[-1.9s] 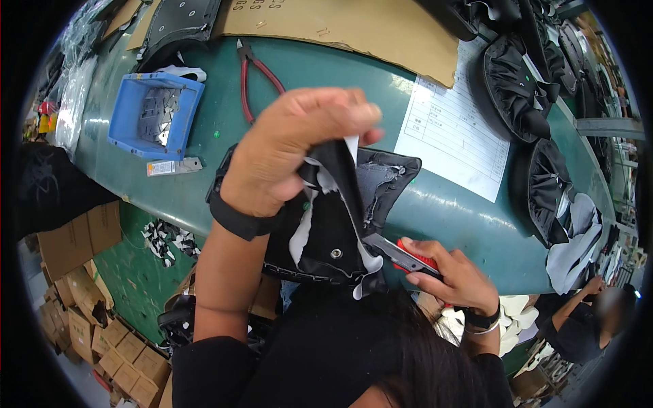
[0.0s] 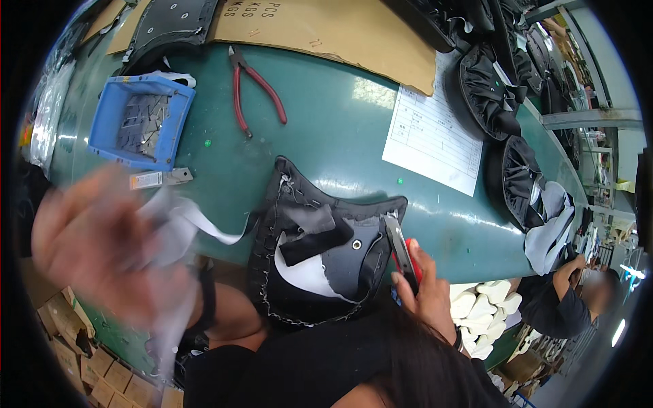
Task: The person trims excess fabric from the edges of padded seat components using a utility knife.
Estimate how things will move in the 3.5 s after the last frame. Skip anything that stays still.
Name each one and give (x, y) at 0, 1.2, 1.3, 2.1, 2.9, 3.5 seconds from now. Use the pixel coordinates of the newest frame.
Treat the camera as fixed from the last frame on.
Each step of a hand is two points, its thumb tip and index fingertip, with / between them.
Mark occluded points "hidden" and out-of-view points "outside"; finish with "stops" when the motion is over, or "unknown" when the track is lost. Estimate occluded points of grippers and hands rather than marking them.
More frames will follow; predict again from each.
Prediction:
red utility knife: (403, 255) (439, 178) (462, 149) (479, 183) (414, 205) (427, 251)
black padded seat component: (324, 250) (316, 222) (247, 24) outside hidden hidden
black padded seat component: hidden hidden hidden outside (366, 233) (365, 241)
black and white fabric strip: (194, 224) (241, 131) stops
black and white fabric strip: hidden hidden hidden (248, 4) (340, 188) (333, 194)
left hand: (127, 223)/(94, 197) (252, 194)/(257, 167) (150, 91)/(180, 73) outside (381, 237)/(386, 226) (396, 252)/(382, 242)
right hand: (396, 277)/(416, 242) (417, 196)/(422, 175) (447, 156)/(448, 142) (471, 186)/(471, 175) (422, 229)/(402, 196) (443, 272)/(436, 241)

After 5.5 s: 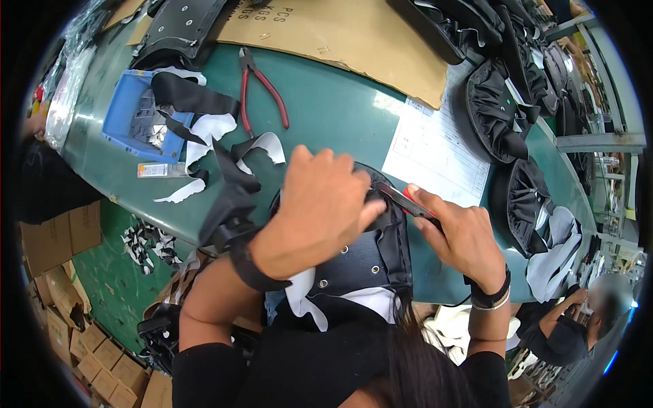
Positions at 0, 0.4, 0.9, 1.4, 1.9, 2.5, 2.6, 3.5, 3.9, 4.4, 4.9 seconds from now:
red utility knife: (408, 203) (420, 267) (419, 287) (417, 259) (425, 217) (417, 269) (418, 265) (421, 238) (410, 247) (427, 238) (511, 187)
black padded seat component: (347, 240) (348, 241) (344, 230) (325, 204) (325, 223) (332, 227) (318, 215) (325, 231) (324, 229) (322, 229) outside
black and white fabric strip: (306, 291) (321, 272) (380, 268) (367, 261) (345, 266) (349, 248) (356, 271) (343, 268) (328, 248) (261, 249) (254, 216)
left hand: (370, 184)/(351, 179) (413, 218)/(392, 213) (415, 231)/(394, 244) (404, 221)/(383, 229) (395, 196)/(380, 185) (411, 188)/(390, 202) (367, 243)/(349, 227) (363, 224)/(348, 222) (364, 193)/(327, 200) (240, 183)/(243, 178) (269, 234)/(278, 215)
right hand: (419, 222)/(413, 186) (425, 283)/(424, 248) (421, 304)/(426, 277) (429, 284)/(430, 251) (433, 239)/(435, 203) (419, 285)/(409, 257) (424, 278)/(410, 251) (430, 253)/(423, 218) (414, 268)/(413, 234) (409, 243)/(420, 230) (492, 186)/(506, 174)

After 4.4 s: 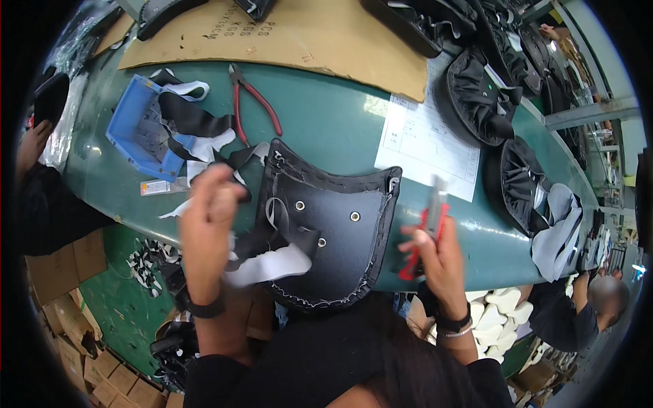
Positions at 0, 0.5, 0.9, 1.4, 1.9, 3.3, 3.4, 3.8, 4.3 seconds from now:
red utility knife: (426, 230) (502, 170) (490, 134) (456, 246) (441, 215) (418, 228) (417, 219) (411, 266) (413, 199)
black padded seat component: (324, 230) outside (164, 43) stops
black padded seat component: (477, 99) (477, 99) (472, 102) (388, 231) (369, 229) (354, 202) (343, 208) (335, 211) (348, 233)
black and white fabric strip: (267, 255) (258, 223) hidden hidden hidden hidden hidden hidden hidden
black and white fabric strip: hidden hidden hidden (391, 175) (309, 206) (289, 181) (281, 184) (368, 193) (310, 298)
left hand: (242, 192)/(244, 189) (274, 239)/(281, 220) (364, 150)/(358, 143) (360, 206)/(355, 179) (377, 236)/(384, 219) (390, 209)/(375, 211) (394, 217)/(376, 208) (378, 168)/(350, 177) (371, 202)/(356, 202)
right hand: (410, 236)/(419, 223) (483, 171)/(496, 158) (482, 141)/(486, 122) (443, 262)/(441, 248) (437, 238)/(444, 199) (433, 255)/(425, 218) (432, 241)/(419, 205) (408, 280)/(419, 243) (425, 216)/(407, 181)

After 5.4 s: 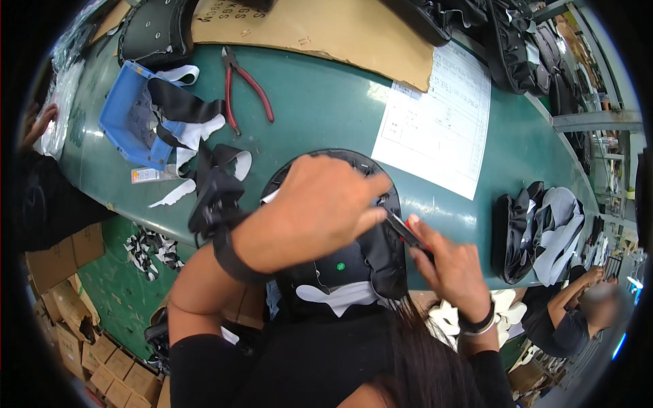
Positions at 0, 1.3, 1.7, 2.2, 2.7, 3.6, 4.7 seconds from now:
red utility knife: (410, 235) (421, 233) (419, 234) (396, 220) (398, 265) (401, 243) (408, 244)
black padded seat component: (337, 230) (315, 200) (313, 203) (309, 202) (308, 197) (322, 229) (309, 251)
black and white fabric strip: (337, 296) (370, 256) (372, 240) (342, 239) (338, 221) (266, 163) (331, 247)
left hand: (378, 211)/(363, 201) (409, 216)/(385, 214) (407, 192)/(388, 198) (367, 193)/(347, 179) (364, 180)/(330, 182) (130, 84)/(187, 124) (348, 281)/(321, 285)
right hand: (412, 256)/(411, 217) (426, 254)/(429, 216) (410, 249)/(421, 216) (398, 237)/(400, 199) (402, 284)/(397, 244) (396, 268)/(410, 227) (405, 263)/(406, 222)

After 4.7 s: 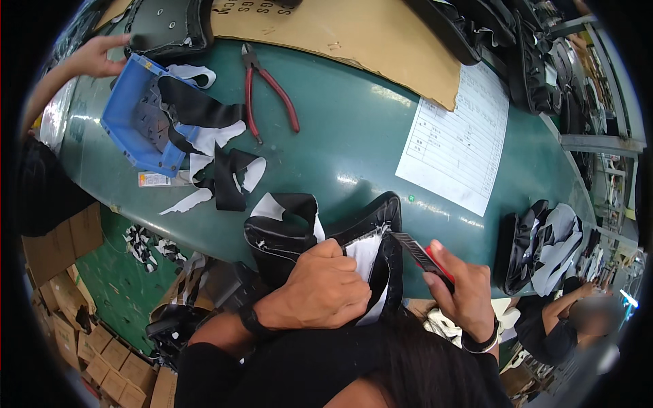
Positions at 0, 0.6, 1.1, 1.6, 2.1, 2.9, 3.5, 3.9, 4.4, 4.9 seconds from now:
red utility knife: (425, 260) (406, 268) (409, 251) (484, 267) (531, 267) (464, 219) (478, 208) (475, 207) (472, 206) (413, 224)
black padded seat component: (326, 260) (339, 250) (315, 262) outside outside stops
black padded seat component: (523, 247) (523, 247) (523, 247) (523, 247) (508, 236) (412, 217) (412, 217) (412, 217) (384, 206) (362, 246)
black and white fabric strip: (352, 260) (311, 295) hidden hidden hidden hidden hidden hidden hidden hidden
left hand: (367, 293)/(343, 298) (275, 346)/(247, 324) (294, 301)/(282, 261) outside (490, 179)/(488, 153) (232, 228)/(214, 234) (274, 200)/(279, 196) (255, 260)/(255, 257) (382, 187)/(380, 150) (370, 256)/(381, 238)
right hand: (421, 277)/(426, 240) (409, 285)/(417, 254) (383, 267)/(397, 240) (470, 266)/(482, 254) (524, 265)/(531, 253) (449, 219)/(455, 192) (475, 196)/(477, 179) (523, 194)/(539, 171) (449, 219)/(461, 199) (430, 244)/(420, 208)

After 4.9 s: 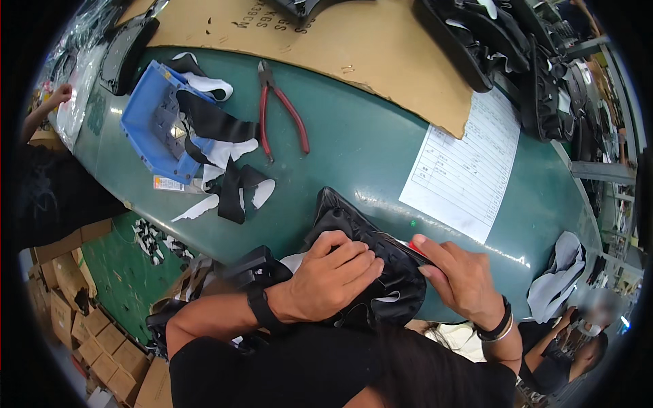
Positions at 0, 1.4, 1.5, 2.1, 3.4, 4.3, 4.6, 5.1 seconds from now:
red utility knife: (411, 250) (420, 274) (420, 275) (435, 274) (425, 266) (431, 288) (429, 283) (417, 290)
black padded seat component: (362, 265) (354, 253) (354, 251) (349, 260) (355, 244) (353, 253) (344, 241) (357, 247)
left hand: (368, 276)/(379, 260) (393, 295)/(371, 285) (395, 297)/(371, 285) (403, 270)/(384, 264) (398, 252)/(388, 230) (410, 251)/(382, 254) (428, 258)/(411, 249) (416, 216)/(405, 225)
right hand: (426, 270)/(418, 235) (434, 300)/(435, 265) (429, 301)/(429, 266) (439, 295)/(443, 262) (431, 286)/(435, 251) (431, 309)/(434, 279) (430, 302)/(441, 272) (409, 305)/(430, 278)

